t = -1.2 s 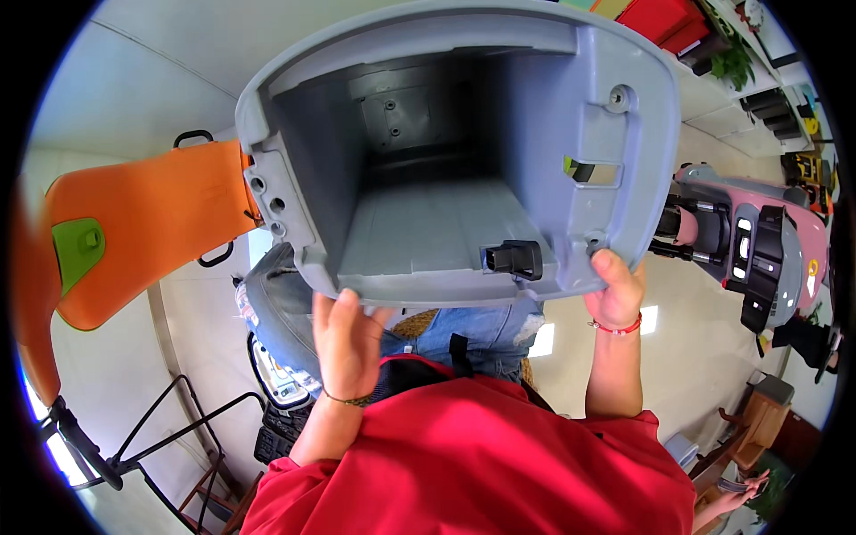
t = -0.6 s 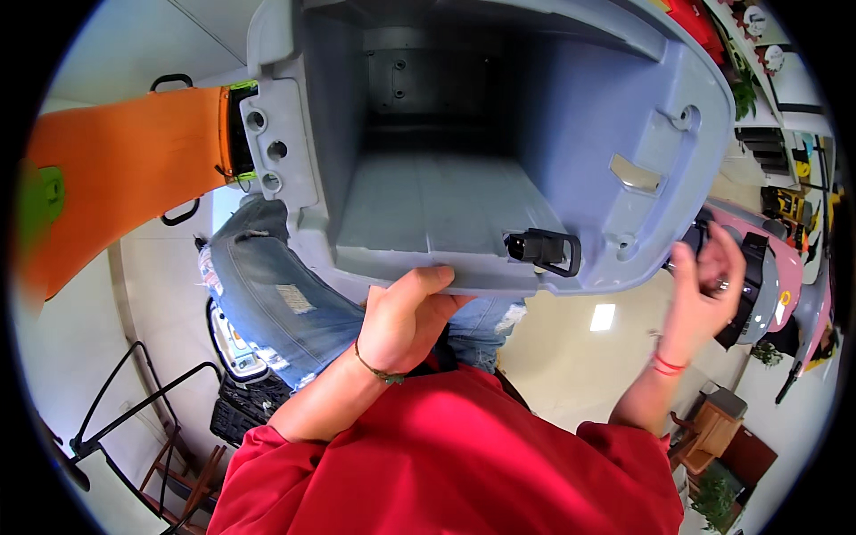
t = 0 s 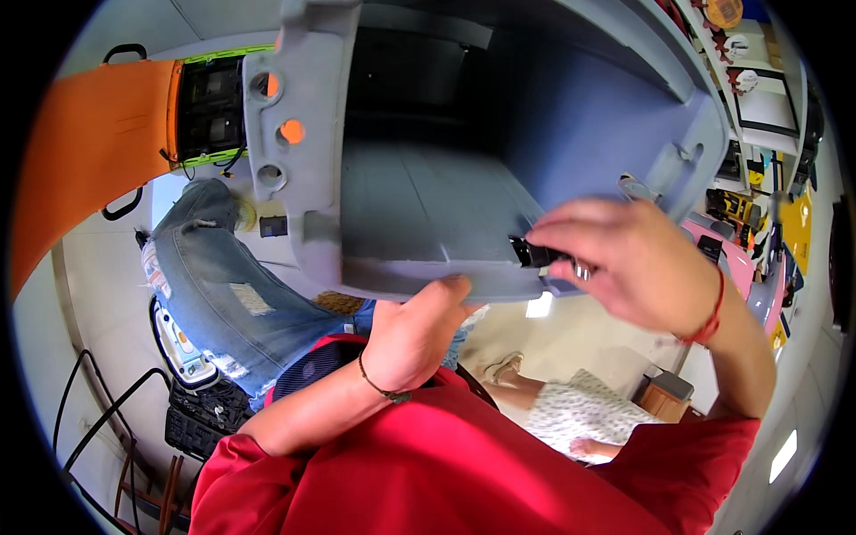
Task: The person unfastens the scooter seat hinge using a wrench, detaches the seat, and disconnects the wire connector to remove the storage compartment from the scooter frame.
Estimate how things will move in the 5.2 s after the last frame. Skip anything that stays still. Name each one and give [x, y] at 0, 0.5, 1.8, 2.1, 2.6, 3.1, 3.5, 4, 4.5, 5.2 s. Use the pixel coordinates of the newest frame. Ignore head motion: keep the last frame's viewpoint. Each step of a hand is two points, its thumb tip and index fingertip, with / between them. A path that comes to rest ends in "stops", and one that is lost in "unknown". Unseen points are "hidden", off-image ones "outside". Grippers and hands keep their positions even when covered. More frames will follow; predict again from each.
gray plastic storage compartment: [481, 144] [474, 129] [478, 111] [475, 111] [471, 111] [475, 106] [500, 81] [517, 66] [551, 46] [583, 71]
black wire connector socket: [539, 251] [540, 224] [527, 216] [530, 219] [521, 225] [536, 214] [533, 198] [545, 182] [568, 130] [525, 313]
left hand: [456, 285]/[468, 245] [458, 254]/[483, 223] [436, 241]/[456, 202] [431, 241]/[456, 207] [430, 246]/[451, 210] [447, 237]/[471, 206] [455, 201]/[484, 199] [468, 173]/[479, 170] [471, 122]/[483, 119] [486, 186]/[506, 162]
right hand: [569, 269]/[546, 243] [556, 240]/[542, 211] [549, 230]/[563, 211] [540, 226]/[575, 225] [551, 234]/[564, 227] [563, 222]/[544, 209] [530, 179]/[518, 181] [526, 110]/[539, 108] [543, 194]/[547, 173] [477, 294]/[489, 272]

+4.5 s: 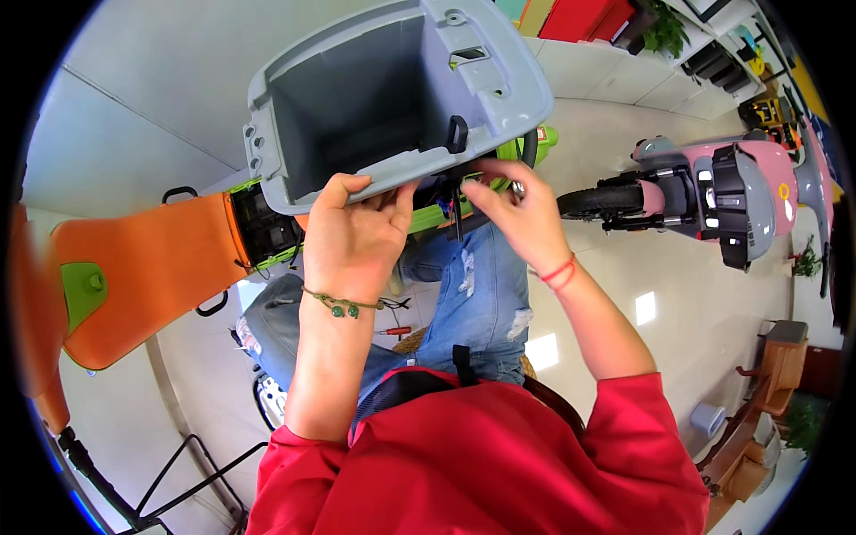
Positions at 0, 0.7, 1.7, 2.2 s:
gray plastic storage compartment: [391, 100] [404, 104] [668, 202] [665, 331]
black wire connector socket: [457, 136] [494, 286] [448, 252] [448, 252]
left hand: [366, 173]/[384, 166] [374, 202]/[397, 183] [594, 383]/[611, 361] [629, 421]/[640, 414]
right hand: [467, 190]/[479, 174] [478, 292]/[467, 267] [637, 339]/[618, 302] [661, 425]/[644, 407]

